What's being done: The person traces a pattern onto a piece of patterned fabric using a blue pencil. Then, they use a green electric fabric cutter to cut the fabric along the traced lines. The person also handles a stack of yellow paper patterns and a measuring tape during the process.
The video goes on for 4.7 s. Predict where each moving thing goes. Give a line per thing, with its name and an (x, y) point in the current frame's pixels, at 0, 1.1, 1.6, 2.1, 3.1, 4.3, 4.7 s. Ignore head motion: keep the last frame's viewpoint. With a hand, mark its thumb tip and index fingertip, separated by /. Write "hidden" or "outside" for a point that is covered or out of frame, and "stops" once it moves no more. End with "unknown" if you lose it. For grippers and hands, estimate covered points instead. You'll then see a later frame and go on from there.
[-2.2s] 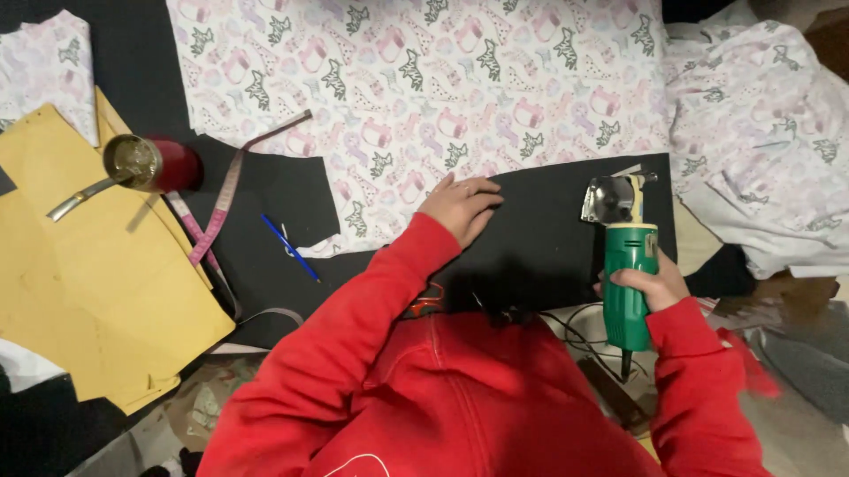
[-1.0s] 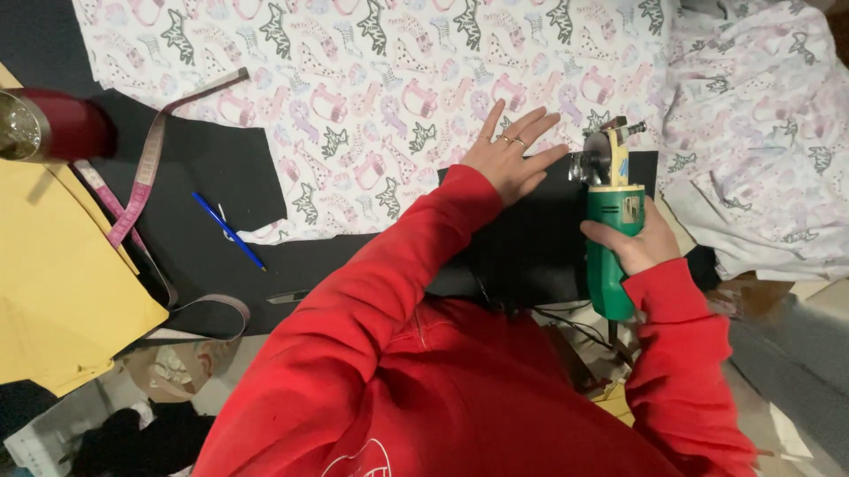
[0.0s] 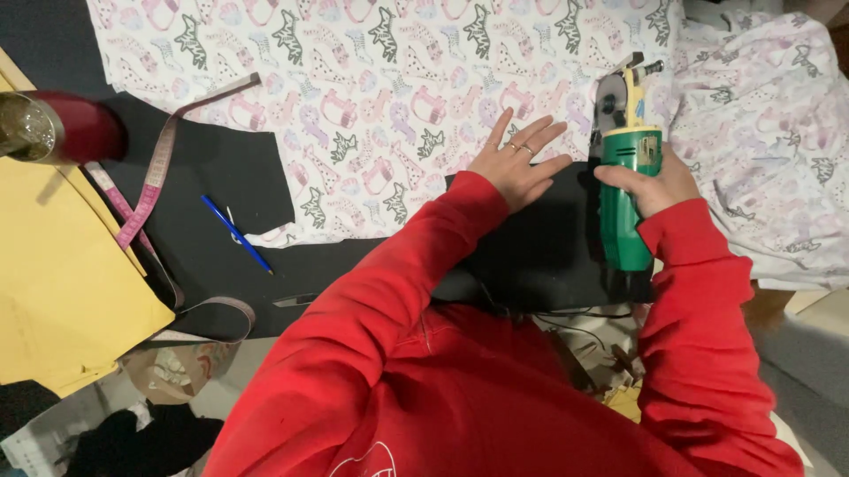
green electric fabric cutter: (629, 166) (625, 143) (592, 216) (580, 205) (580, 204) (608, 205) (608, 210)
left hand: (545, 185)/(566, 160) (536, 175)/(553, 155) (514, 146)/(509, 136) (511, 151)/(505, 139) (505, 140)/(494, 102) (448, 174)/(454, 154) (448, 179)/(448, 143)
right hand: (604, 173)/(623, 157) (612, 161)/(626, 130) (586, 240)/(571, 207) (573, 225)/(563, 194) (574, 224)/(561, 194) (604, 220)/(588, 187) (604, 228)/(589, 192)

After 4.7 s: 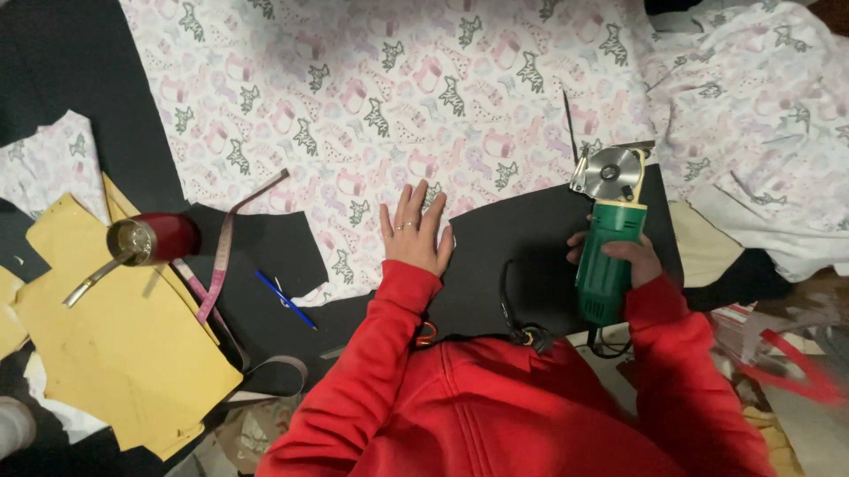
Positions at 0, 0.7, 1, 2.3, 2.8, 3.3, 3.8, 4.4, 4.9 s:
green electric fabric cutter: (613, 232) (611, 228) (609, 229) (600, 221) (593, 220) (591, 221) (613, 211) (689, 165) (680, 120)
black power cord: (507, 294) (507, 294) (507, 294) (507, 294) (507, 294) (507, 294) (511, 276) (622, 306) (669, 204)
left hand: (447, 226)/(440, 195) (445, 224)/(439, 193) (442, 226)/(437, 196) (440, 234)/(432, 203) (437, 234)/(427, 203) (434, 237)/(425, 207) (522, 272)/(504, 258) (642, 330)/(635, 321) (597, 255)/(605, 188)
right hand: (610, 250)/(591, 217) (609, 245)/(589, 213) (607, 245)/(587, 213) (594, 236)/(578, 207) (591, 235)/(573, 208) (588, 234)/(570, 208) (613, 226)/(592, 196) (726, 203)/(707, 151) (720, 152)/(693, 117)

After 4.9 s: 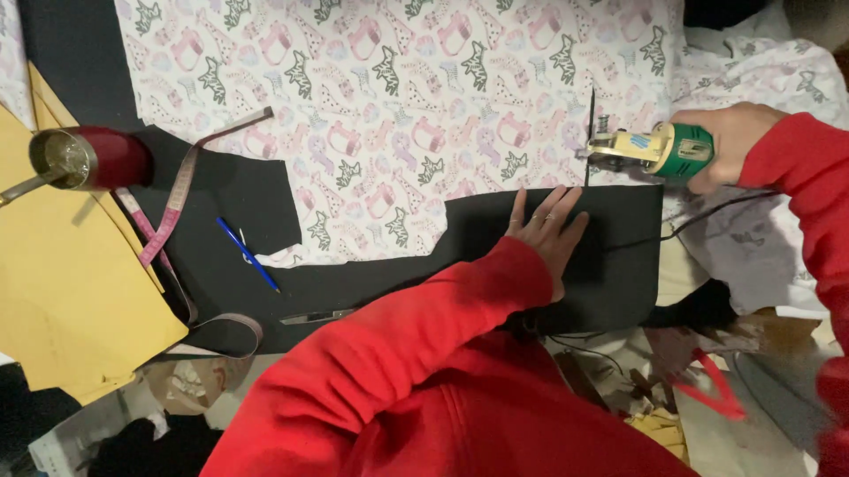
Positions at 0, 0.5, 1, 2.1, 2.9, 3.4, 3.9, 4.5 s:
green electric fabric cutter: (666, 150) (665, 144) (651, 136) (572, 142) (500, 150) (501, 146) (546, 187) (537, 191)
left hand: (560, 274)/(582, 209) (561, 266)/(584, 197) (564, 265)/(592, 194) (586, 255)/(579, 177) (587, 255)/(590, 184) (504, 251)/(504, 245) (453, 228)/(457, 222) (454, 228)/(465, 223)
right hand: (695, 192)/(678, 149) (695, 185)/(671, 129) (684, 176)/(662, 127) (614, 172)/(575, 129) (531, 176)/(505, 140) (541, 174)/(510, 135) (568, 236)/(563, 187) (544, 233)/(548, 179)

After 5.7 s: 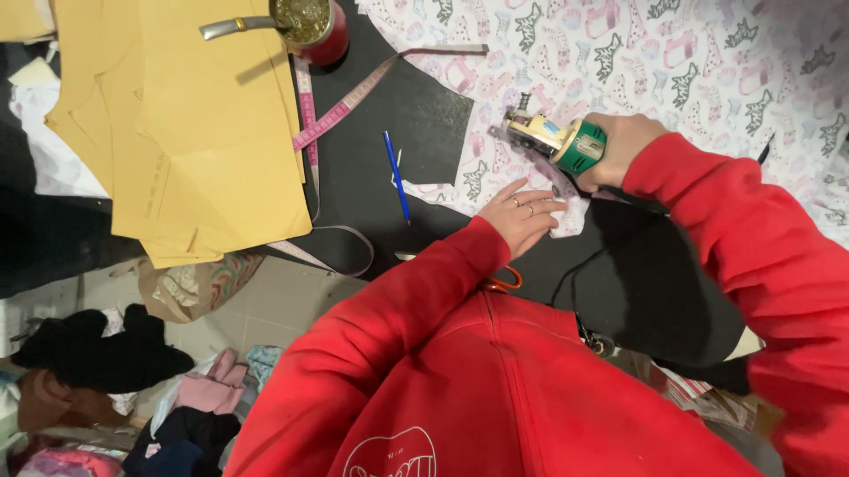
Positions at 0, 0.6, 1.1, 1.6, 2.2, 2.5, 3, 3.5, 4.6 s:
green electric fabric cutter: (568, 143) (551, 137) (532, 130) (511, 128) (534, 145) (554, 164) (501, 131) (610, 183) (687, 304)
small patterned fabric scrap: (494, 183) (498, 185) (495, 184) (474, 207) (425, 161) (411, 155) (418, 177) (1, 281) hidden
left hand: (541, 233)/(550, 229) (543, 227)/(550, 223) (545, 227)/(552, 223) (503, 253)/(510, 250) (420, 166)/(433, 143) (410, 156)/(419, 139) (418, 177)/(423, 163) outside (510, 264)/(520, 256)
right hand: (584, 187)/(587, 146) (572, 181)/(572, 136) (554, 174)/(552, 128) (535, 171)/(531, 127) (555, 190)/(556, 147) (566, 211)/(567, 165) (512, 183)/(522, 137) (558, 235)/(555, 200) (658, 320)/(680, 290)

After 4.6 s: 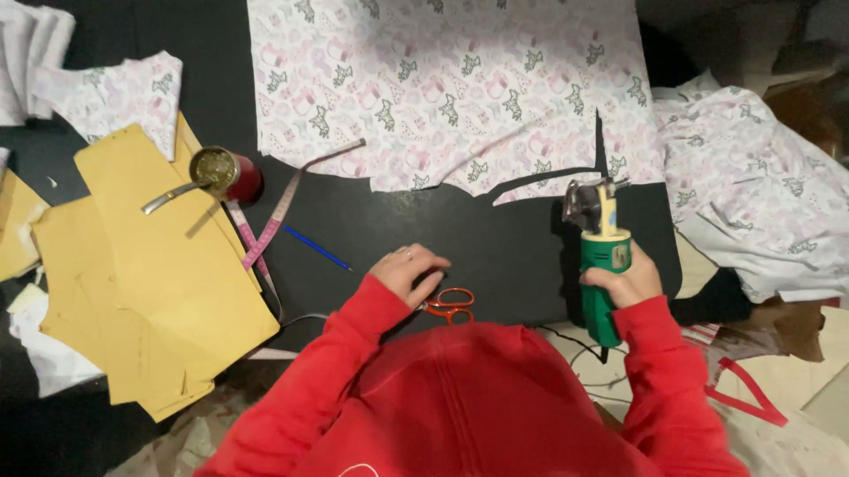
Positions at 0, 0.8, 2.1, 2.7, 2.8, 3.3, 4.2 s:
green electric fabric cutter: (605, 254) (642, 133) (622, 123) (613, 122) (611, 122) (594, 116) (567, 110)
left hand: (436, 276)/(443, 266) (570, 194)/(571, 170) (567, 192)/(568, 186) (570, 186)/(575, 173) (570, 186)/(577, 168) (572, 186)/(578, 169) (576, 188)/(583, 176)
right hand: (589, 277)/(596, 245) (655, 158)/(649, 139) (642, 148)/(624, 117) (632, 147)/(609, 112) (629, 147)/(606, 114) (613, 140)/(597, 115) (587, 132)/(572, 106)

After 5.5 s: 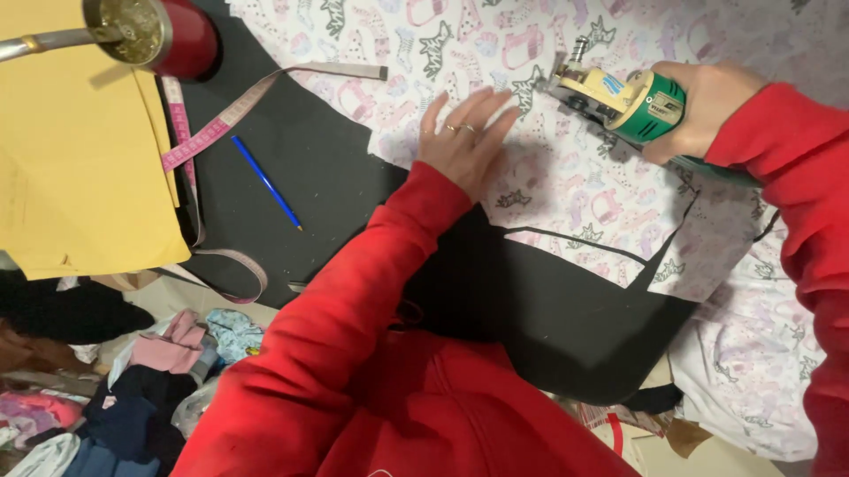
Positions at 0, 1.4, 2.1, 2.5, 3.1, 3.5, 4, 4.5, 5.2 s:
green electric fabric cutter: (639, 105) (558, 47) (524, 33) (502, 22) (480, 11) (579, 76) (663, 382) (408, 273) (385, 246)
pink measuring tape: (232, 117) (232, 117) (232, 117) (232, 117) (232, 117) (218, 98) (174, 105) (166, 140) (166, 140)
left hand: (485, 148)/(513, 109) (491, 152)/(502, 113) (488, 154)/(498, 118) (491, 158)/(497, 118) (457, 123)/(463, 99) (385, 74)/(384, 37) (334, 139)/(340, 134) (356, 163)/(349, 157) (364, 158)/(356, 154)
right hand: (649, 158)/(653, 102) (581, 108)/(582, 42) (548, 94)/(549, 24) (527, 82)/(518, 1) (504, 74)/(507, 8) (595, 148)/(621, 75) (633, 411)/(650, 371) (382, 287)/(416, 263) (357, 253)/(391, 238)

